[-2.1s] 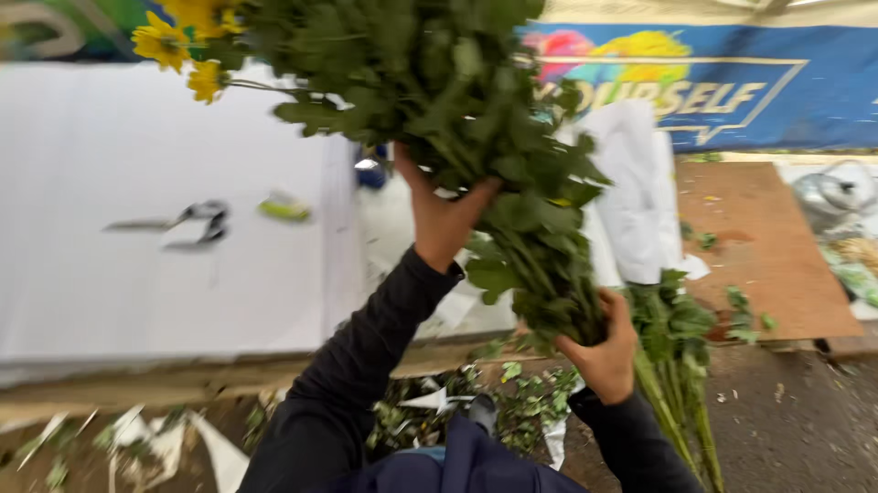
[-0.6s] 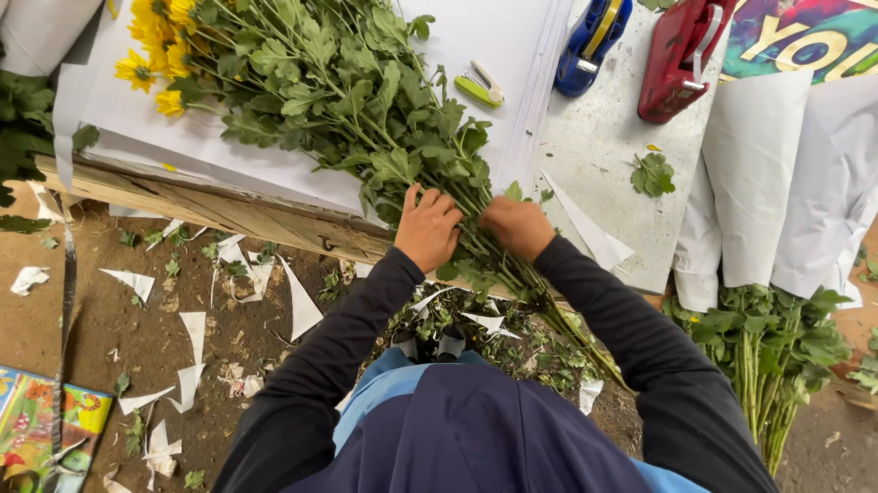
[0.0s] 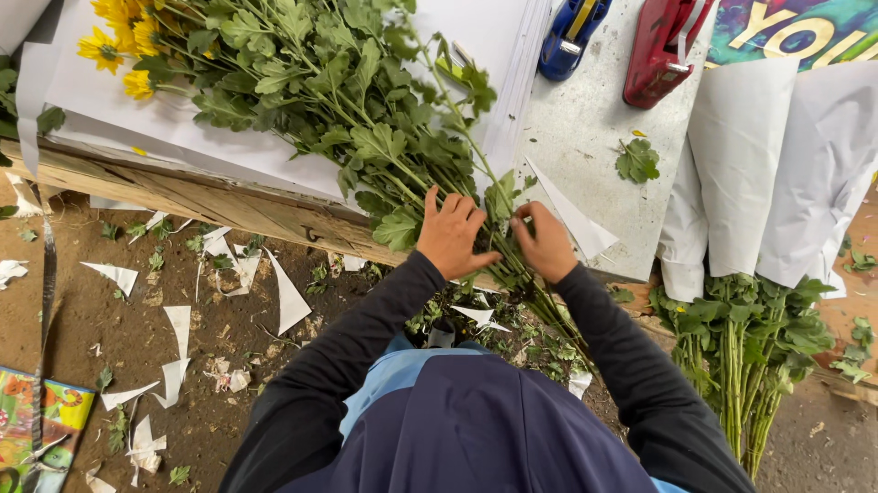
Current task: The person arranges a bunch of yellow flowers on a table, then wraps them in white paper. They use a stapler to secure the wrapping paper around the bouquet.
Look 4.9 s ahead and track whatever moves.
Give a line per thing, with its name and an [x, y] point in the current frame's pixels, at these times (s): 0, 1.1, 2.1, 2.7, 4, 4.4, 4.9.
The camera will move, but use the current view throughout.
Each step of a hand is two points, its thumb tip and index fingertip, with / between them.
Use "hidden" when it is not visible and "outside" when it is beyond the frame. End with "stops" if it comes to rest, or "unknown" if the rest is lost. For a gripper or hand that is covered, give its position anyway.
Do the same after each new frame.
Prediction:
bunch of yellow flowers: [359, 116] [369, 129] [371, 115] [425, 73] [411, 65] [408, 50] [412, 52]
left hand: [499, 258]/[480, 226] [479, 239]/[465, 222] [463, 255]/[454, 227] [474, 198]/[455, 155] [458, 191]/[448, 194] [458, 173]/[448, 189] [459, 194]/[446, 202]
right hand: [514, 229]/[516, 229] [499, 250]/[496, 252] [508, 303]/[517, 269] [527, 248]/[509, 249] [483, 139]/[485, 141] [473, 215]/[470, 188] [467, 212]/[476, 207]

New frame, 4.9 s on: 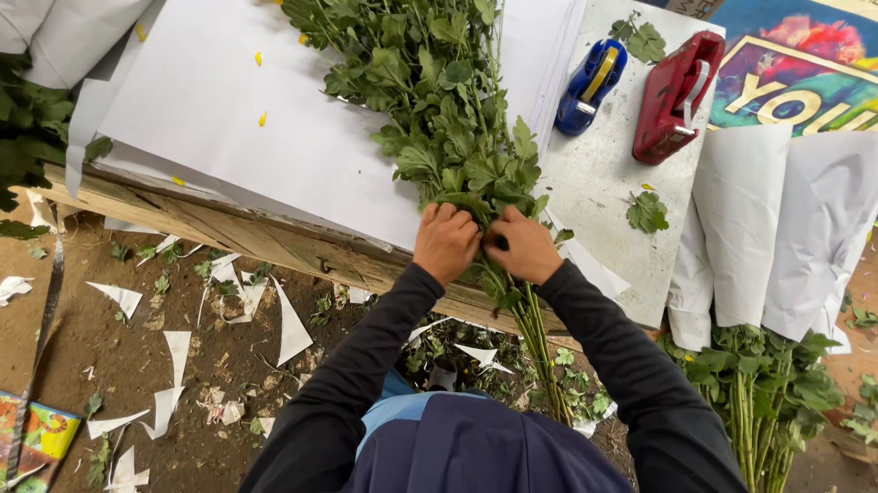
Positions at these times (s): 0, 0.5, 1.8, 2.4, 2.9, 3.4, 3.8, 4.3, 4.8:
bunch of yellow flowers: [446, 110] [442, 112] [427, 120] [433, 133] [434, 132] [438, 133] [441, 127] [440, 140] [437, 141]
left hand: [481, 238]/[469, 244] [469, 227]/[414, 188] [484, 275]/[459, 284] [490, 265]/[485, 264] [478, 243]/[473, 246] [501, 258]/[495, 239] [505, 285]/[499, 296] [482, 258]/[472, 243] [502, 285]/[491, 291]
right hand: [487, 255]/[496, 251] [490, 226]/[494, 227] [509, 215]/[506, 231] [510, 220]/[508, 228] [512, 222]/[509, 230] [509, 219]/[510, 227] [506, 218]/[509, 229] [502, 280]/[522, 272] [518, 265]/[527, 261]

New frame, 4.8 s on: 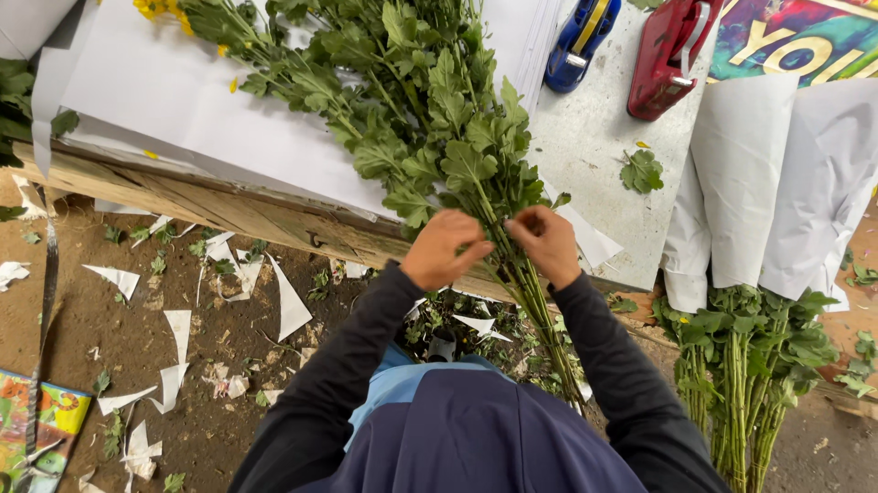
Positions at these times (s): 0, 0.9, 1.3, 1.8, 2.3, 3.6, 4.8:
bunch of yellow flowers: [418, 103] [420, 118] [420, 116] [424, 126] [425, 126] [425, 135] [428, 133]
left hand: [490, 252]/[479, 260] [481, 255]/[458, 257] [468, 224]/[469, 237] [500, 270]/[491, 274] [486, 302]/[508, 260] [486, 307]/[467, 303] [444, 229]/[442, 242]
right hand: [509, 233]/[518, 228] [504, 260]/[506, 258] [508, 263]/[510, 259] [509, 261]/[503, 236] [526, 299]/[512, 254] [536, 263]/[531, 253] [500, 276]/[496, 267]

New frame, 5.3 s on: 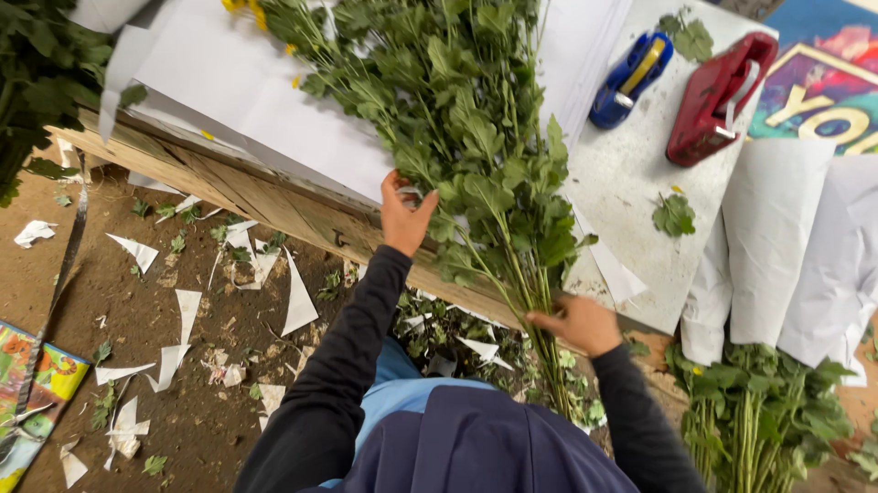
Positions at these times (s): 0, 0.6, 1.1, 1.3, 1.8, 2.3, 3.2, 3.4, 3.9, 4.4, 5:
bunch of yellow flowers: [460, 123] [466, 96] [404, 84] [425, 88] [363, 93] [399, 81] [380, 63] [370, 55] [407, 118] [407, 103] [323, 40]
left hand: [436, 198]/[395, 179] [444, 99]/[368, 98] [434, 130]/[373, 105] [397, 151]/[373, 124] [356, 137]/[335, 124] [370, 115]/[356, 123] [343, 88]/[355, 114] [327, 70]/[368, 116] [403, 179]/[421, 195] [375, 161]/[401, 163] [304, 54]/[327, 4]
right hand: [524, 319]/[555, 317] [580, 307]/[582, 326] [438, 137]/[455, 115] [495, 115]/[501, 97] [412, 146]/[415, 97] [451, 69]/[470, 35] [413, 30]/[436, 27] [401, 39]/[433, 34] [388, 81]/[407, 82] [431, 70]/[444, 79] [390, 33]/[399, 26]

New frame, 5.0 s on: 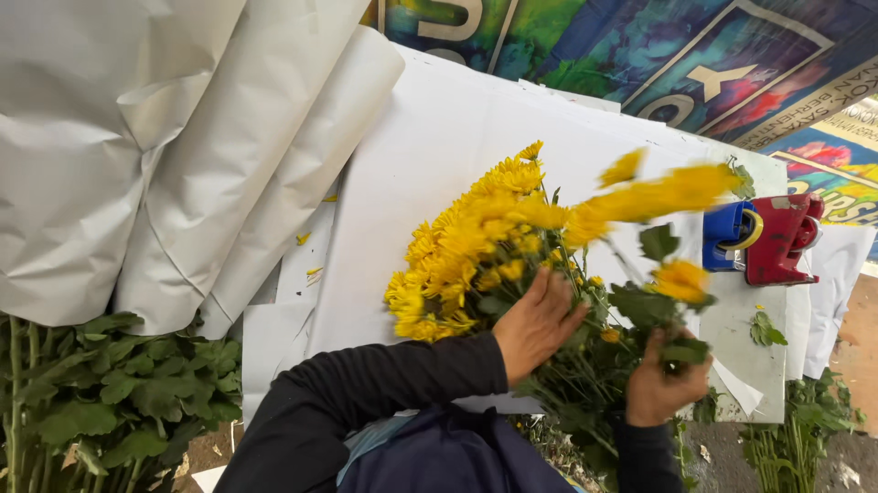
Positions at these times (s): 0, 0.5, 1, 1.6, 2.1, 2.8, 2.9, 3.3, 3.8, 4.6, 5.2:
bunch of yellow flowers: [562, 329] [540, 329] [524, 323] [567, 321] [554, 330] [586, 334] [595, 324] [614, 323] [630, 342] [617, 359] [577, 362]
lime green stapler: [661, 296] [661, 296] [661, 296] [661, 296] [661, 296] [661, 296] [661, 296] [661, 296] [707, 315] [749, 349] [749, 349]
left hand: [561, 357]/[594, 317] [534, 381]/[546, 366] [531, 381]/[545, 379] [608, 384]/[649, 371] [571, 376]/[616, 364] [533, 382]/[608, 397] [554, 353]/[624, 364] [641, 337]/[686, 315] [607, 325]/[656, 307] [679, 389]/[639, 371] [580, 378]/[537, 356]
right hand: [659, 333]/[677, 332] [596, 337]/[606, 333] [573, 319]/[579, 313] [603, 284]/[596, 284] [634, 417]/[660, 332] [619, 415]/[631, 367] [625, 408]/[625, 372] [649, 389]/[632, 361] [704, 327]/[713, 312] [628, 426]/[648, 371] [670, 358]/[679, 340]

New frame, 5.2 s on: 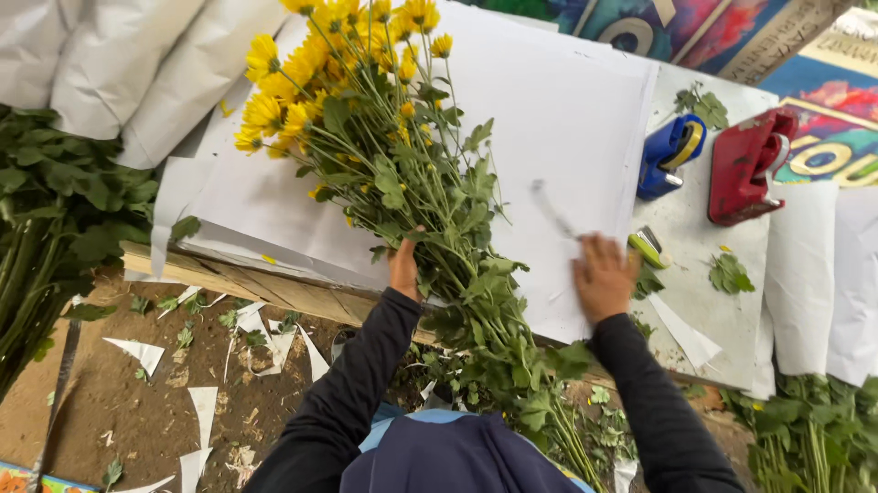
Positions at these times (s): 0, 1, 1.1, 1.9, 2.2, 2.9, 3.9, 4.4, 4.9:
bunch of yellow flowers: [439, 226] [544, 192] [553, 188] [680, 193] [647, 188] [669, 207] [556, 174] stops
black-handled scissors: [569, 233] [636, 247] stops
large white paper sheet: [432, 164] [432, 164] [432, 164] [432, 164] [410, 166] [412, 181] [432, 144] [431, 129] [431, 125]
left hand: [422, 225]/[411, 226] [514, 209]/[443, 182] [536, 200]/[484, 189] [504, 358]/[561, 308] [480, 331]/[512, 302] [481, 302]/[479, 303] [368, 269]/[393, 255] [194, 200]/[222, 197] [293, 229]/[297, 210]
right hand: [574, 264]/[579, 240] [538, 299]/[547, 257] [544, 303]/[554, 264] [638, 288]/[657, 268] [627, 269]/[645, 240] [650, 291]/[663, 264] [545, 270]/[566, 240] [548, 268]/[558, 252] [551, 268]/[561, 252]

